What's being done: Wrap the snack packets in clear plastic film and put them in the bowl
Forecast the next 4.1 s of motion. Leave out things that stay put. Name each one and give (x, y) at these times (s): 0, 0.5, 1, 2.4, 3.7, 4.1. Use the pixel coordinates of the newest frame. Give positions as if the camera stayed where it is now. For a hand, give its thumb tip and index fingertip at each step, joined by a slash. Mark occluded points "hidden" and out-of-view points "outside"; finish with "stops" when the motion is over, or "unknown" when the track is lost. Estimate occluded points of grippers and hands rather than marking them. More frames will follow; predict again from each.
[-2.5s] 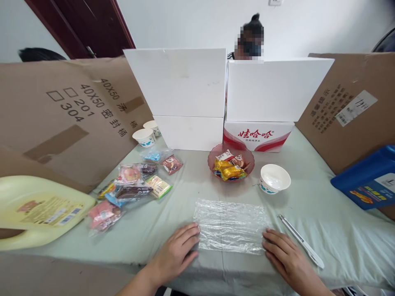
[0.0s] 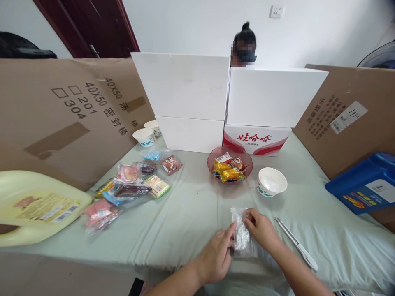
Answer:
clear plastic film: (243, 235) (244, 239) (243, 232) (240, 237) (239, 222) (234, 225)
left hand: (228, 252)/(236, 224) (238, 227)/(241, 230) (238, 230)/(244, 225) (239, 230)/(246, 219) (233, 229)/(234, 225) (222, 216)/(229, 215)
right hand: (246, 219)/(244, 218) (246, 223)/(243, 214) (244, 276)/(236, 253) (244, 262)/(239, 266) (246, 208)/(243, 206) (241, 226)/(238, 229)

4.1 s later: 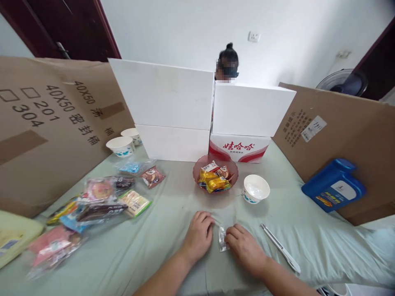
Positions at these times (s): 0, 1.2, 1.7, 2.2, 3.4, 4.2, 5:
green-edged biscuit packet: (135, 203) (133, 207) (207, 213) (208, 223) (215, 239) (210, 241) (217, 163)
clear plastic film: hidden (135, 208) (212, 220) (212, 237) (212, 266) (208, 267) (230, 242)
left hand: (210, 230)/(217, 229) (132, 214)/(144, 201) (196, 211)/(194, 207) (215, 249)/(212, 236) (196, 270)/(211, 268) (207, 253)/(209, 229) (211, 265)/(211, 236)

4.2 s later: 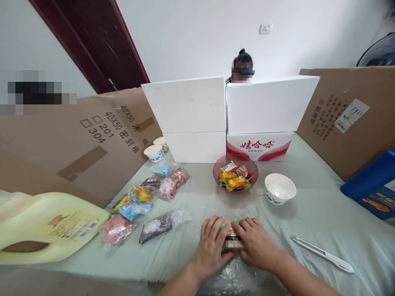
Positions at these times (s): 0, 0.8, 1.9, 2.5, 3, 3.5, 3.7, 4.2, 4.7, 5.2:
green-edged biscuit packet: (231, 237) (234, 163) stops
clear plastic film: (231, 261) (253, 240) (241, 257) (240, 251) (236, 257) (231, 252) (234, 247) (235, 235) (240, 236) (240, 237)
left hand: (230, 248)/(230, 225) (235, 260)/(233, 233) (229, 244)/(227, 220) (216, 247)/(218, 232) (193, 277)/(198, 285) (203, 239)/(204, 243) (204, 239)/(205, 243) (204, 215)/(206, 207) (235, 243)/(237, 223) (232, 250)/(231, 222)
right hand: (244, 247)/(232, 226) (237, 162)/(235, 154) (249, 244)/(252, 214) (276, 280)/(267, 242) outside outside/(257, 275) (274, 294)/(258, 286) (266, 225)/(264, 220) (267, 226)/(265, 219) (250, 246)/(247, 222)

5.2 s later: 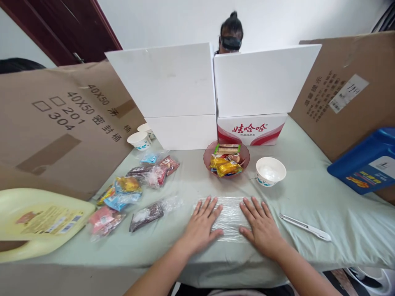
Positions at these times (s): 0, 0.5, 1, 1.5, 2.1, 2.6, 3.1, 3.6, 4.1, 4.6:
clear plastic film: (231, 219) (234, 224) (236, 229) (237, 224) (235, 222) (241, 230) (246, 243) (241, 224) (243, 223) (245, 228)
left hand: (223, 231)/(222, 206) (195, 243)/(203, 241) (197, 248)/(202, 244) (202, 211)/(205, 212) (216, 209)/(216, 208) (225, 217)/(226, 203) (241, 246)/(248, 225) (223, 217)/(232, 213) (239, 230)/(243, 218) (241, 234)/(244, 217)
right hand: (240, 227)/(238, 205) (266, 262)/(259, 239) (276, 259)/(269, 252) (272, 225)/(269, 224) (253, 228)/(251, 215) (278, 264)/(262, 246) (259, 286)/outside (239, 209)/(236, 207) (244, 210)/(239, 203) (252, 260)/(243, 251)

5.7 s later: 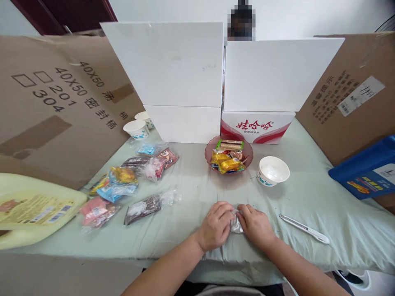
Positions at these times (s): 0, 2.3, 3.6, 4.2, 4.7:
dark brown snack packet: (143, 209) (158, 204) (229, 218) stops
clear plastic film: (165, 199) (164, 200) (232, 218) (235, 211) (231, 211)
left hand: (229, 224)/(239, 218) (153, 205)/(154, 203) (222, 211)/(222, 212) (220, 232)/(227, 225) (216, 241)/(220, 241)
right hand: (239, 212)/(238, 211) (300, 231)/(296, 222) (243, 232)/(245, 209) (243, 235)/(235, 224) (254, 244)/(247, 242)

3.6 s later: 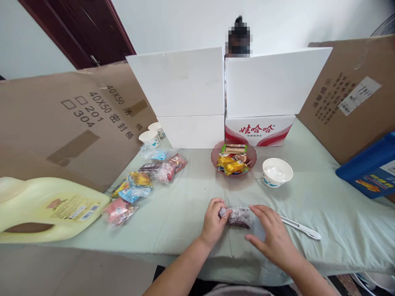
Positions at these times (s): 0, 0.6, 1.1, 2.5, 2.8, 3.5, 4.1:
dark brown snack packet: (236, 216) (235, 214) (235, 216) (238, 161) (224, 149) (215, 153) (214, 154)
clear plastic film: (238, 216) (240, 209) (237, 209) (240, 224) stops
left hand: (229, 210)/(228, 211) (227, 228)/(233, 222) (224, 237)/(227, 236) (228, 219)/(229, 212) (225, 221)/(229, 215) stops
right hand: (249, 229)/(251, 207) (248, 231)/(241, 220) (260, 240)/(253, 239) (243, 167)/(239, 160) (223, 148)/(226, 149) (212, 145)/(217, 143) (210, 151)/(214, 150)

